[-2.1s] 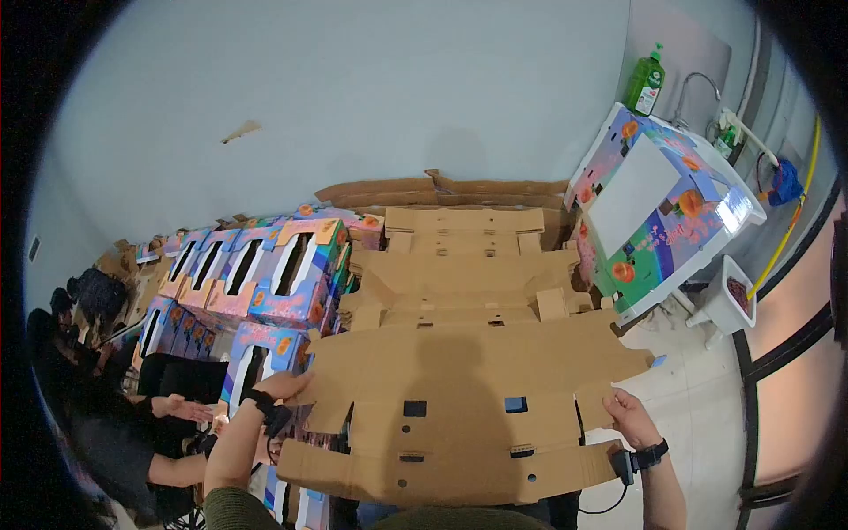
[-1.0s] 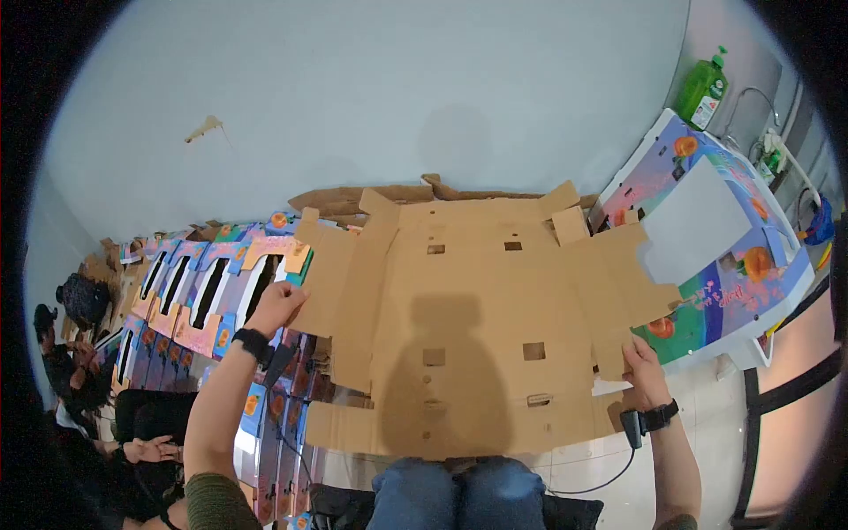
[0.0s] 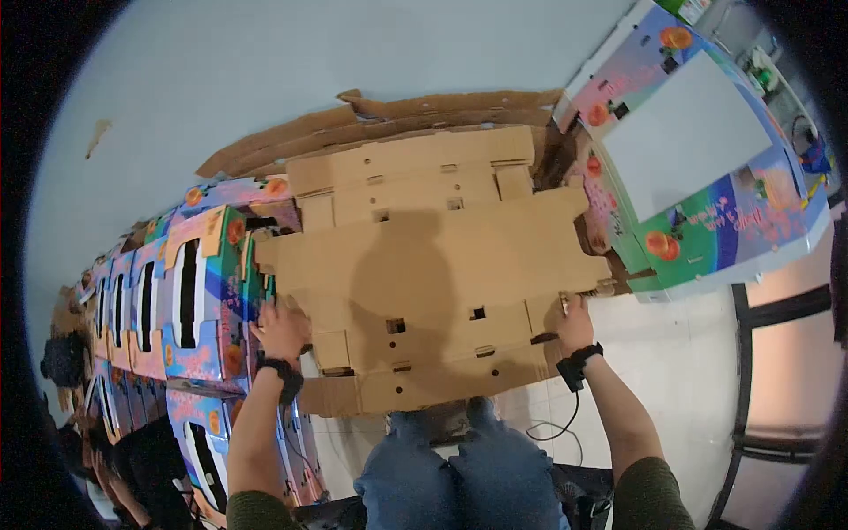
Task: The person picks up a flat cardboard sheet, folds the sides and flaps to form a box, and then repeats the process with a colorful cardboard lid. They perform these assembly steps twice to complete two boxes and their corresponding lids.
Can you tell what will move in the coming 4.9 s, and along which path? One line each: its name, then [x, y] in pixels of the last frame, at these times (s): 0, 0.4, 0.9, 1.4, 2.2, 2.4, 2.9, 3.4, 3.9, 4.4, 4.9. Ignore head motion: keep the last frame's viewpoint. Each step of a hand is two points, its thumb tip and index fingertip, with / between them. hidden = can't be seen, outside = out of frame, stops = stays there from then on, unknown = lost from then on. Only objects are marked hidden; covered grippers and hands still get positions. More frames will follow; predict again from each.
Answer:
flat brown cardboard sheet: [429, 262] [426, 265] [418, 270] [430, 391] stops
colorful peach-print cardboard box: [204, 450] [204, 450] [204, 450] [204, 450] [214, 462] [195, 459] outside outside outside outside outside
left hand: [305, 329]/[281, 304] [369, 410]/[349, 348] [359, 390]/[349, 350] [255, 474]/[241, 453] [250, 486]/[217, 482] [237, 497]/[199, 486] outside outside outside outside outside
right hand: [552, 313]/[564, 293] [527, 367]/[534, 318] [519, 362]/[532, 312] [595, 419]/[597, 386] [604, 488]/[613, 462] [608, 494]/[618, 468] outside outside outside outside outside

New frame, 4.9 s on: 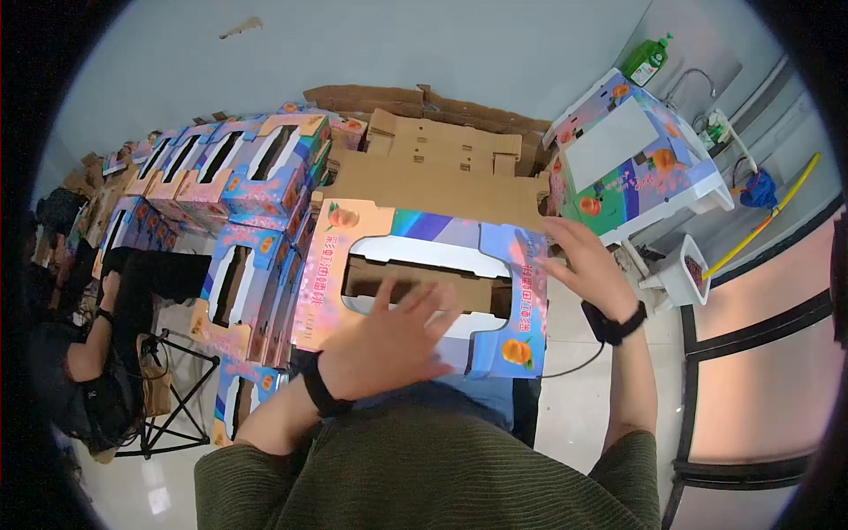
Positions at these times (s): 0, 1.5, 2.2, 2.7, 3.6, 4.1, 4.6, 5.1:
colorful peach-print cardboard box: [427, 289] [445, 296] [429, 300] [435, 293] [438, 297] [440, 296] [434, 299] [434, 300]
left hand: [445, 369]/[452, 306] [477, 281]/[464, 221] [392, 327]/[407, 261] [377, 371]/[385, 330] [382, 253]/[389, 214] stops
right hand: [539, 265]/[541, 224] [595, 260]/[586, 254] [623, 402]/[613, 373] [424, 380]/[425, 328] [424, 381]/[431, 332] [425, 385]/[432, 331] [431, 335]/[449, 269] unknown

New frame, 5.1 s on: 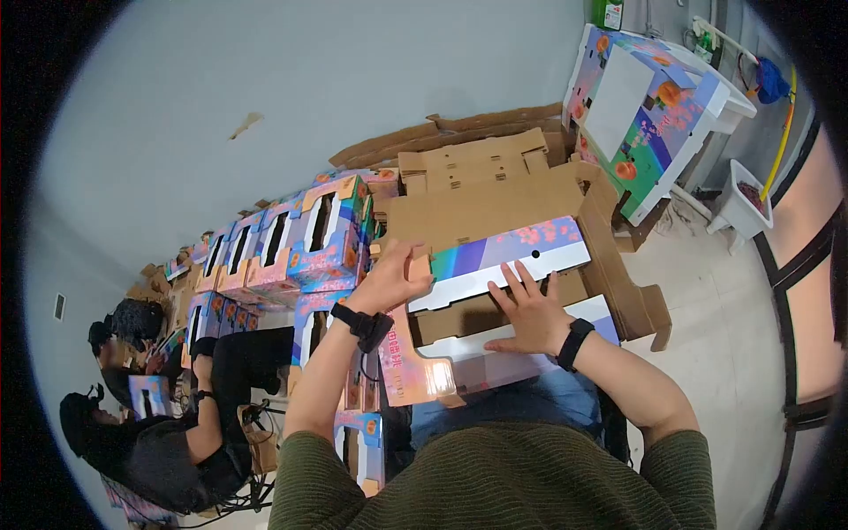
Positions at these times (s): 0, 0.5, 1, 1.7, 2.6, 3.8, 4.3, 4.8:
colorful peach-print cardboard box: [490, 313] [493, 311] [485, 312] [484, 307] [478, 316] [492, 295] [497, 280] [496, 277]
left hand: [428, 278]/[421, 250] [430, 264]/[426, 262] [401, 243]/[397, 239] [303, 287]/[304, 284] [358, 347]/[360, 316] [399, 430]/[415, 410] [412, 434]/[423, 397] [407, 436]/[425, 398]

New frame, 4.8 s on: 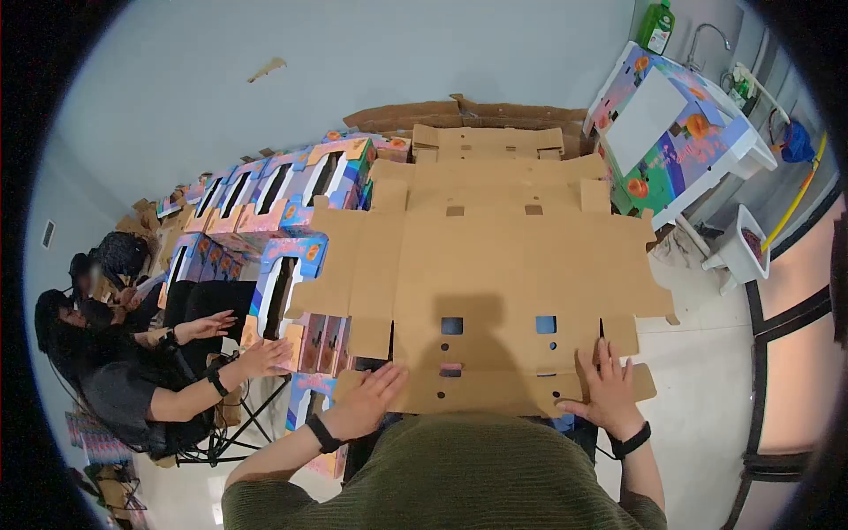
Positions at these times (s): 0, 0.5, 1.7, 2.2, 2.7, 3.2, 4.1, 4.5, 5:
colorful peach-print cardboard box: [497, 262] [498, 258] [496, 261] [498, 246] [501, 160] [492, 180] [489, 198] [488, 202] [487, 195]
left hand: [379, 410]/[405, 373] [419, 249]/[418, 220] [320, 303]/[310, 298] [307, 238]/[309, 241] [347, 146]/[344, 154] [380, 195]/[375, 186] [435, 271]/[425, 254] [446, 278]/[425, 254] [433, 266]/[424, 256]
right hand: [559, 408]/[583, 351] [554, 408]/[578, 353] [593, 354]/[592, 358] [600, 318]/[599, 312] [590, 217]/[589, 213] [554, 220]/[553, 220] [550, 247]/[557, 237] [541, 286]/[542, 252] [543, 263]/[538, 245]

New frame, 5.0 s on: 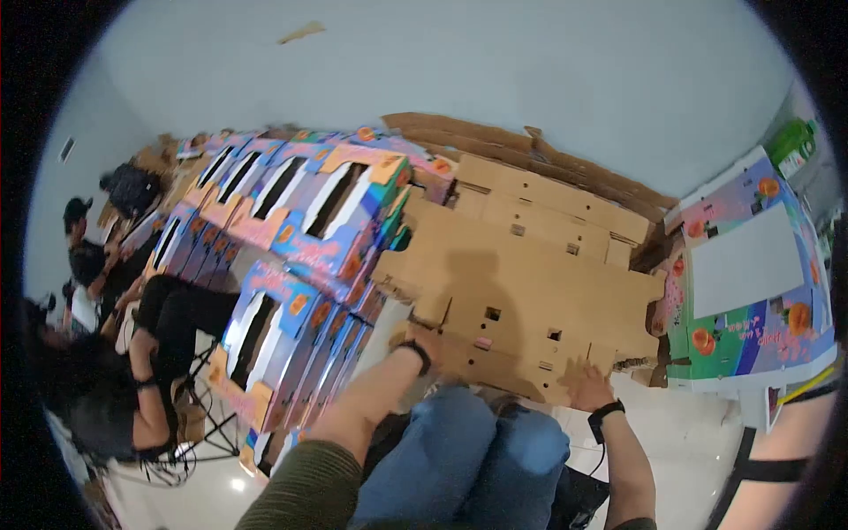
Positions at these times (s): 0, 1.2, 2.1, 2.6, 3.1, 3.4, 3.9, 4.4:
colorful peach-print cardboard box: [265, 342] [253, 351] outside outside outside outside outside outside
left hand: [438, 363]/[433, 340] [287, 380]/[258, 362] outside outside outside outside [521, 520]/[534, 478] [544, 518]/[560, 462]
right hand: [566, 401]/[569, 373] [607, 505]/[630, 485] outside outside outside outside [570, 482]/[579, 467] [578, 480]/[586, 467]

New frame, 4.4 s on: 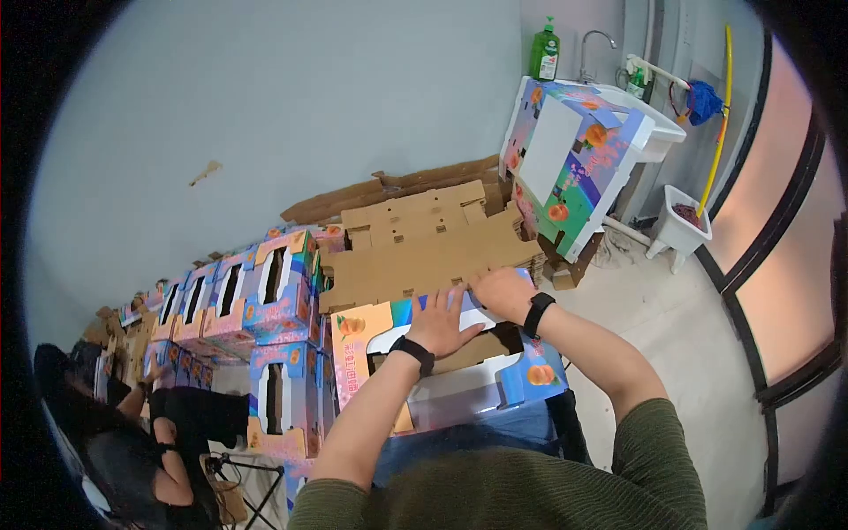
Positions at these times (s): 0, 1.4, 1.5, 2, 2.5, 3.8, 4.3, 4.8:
left hand: [481, 326]/[457, 286] [473, 333]/[448, 289] [477, 334]/[453, 289] [434, 347]/[422, 299] [389, 343]/[378, 302] [424, 427]/[414, 407] [417, 425]/[410, 416] [427, 429]/[420, 427]
right hand: [482, 293]/[478, 282] [534, 244]/[530, 228] [547, 244]/[546, 231] [605, 297]/[593, 281] [462, 418]/[447, 377] [465, 421]/[447, 374] [464, 420]/[446, 373] [449, 429]/[434, 378]

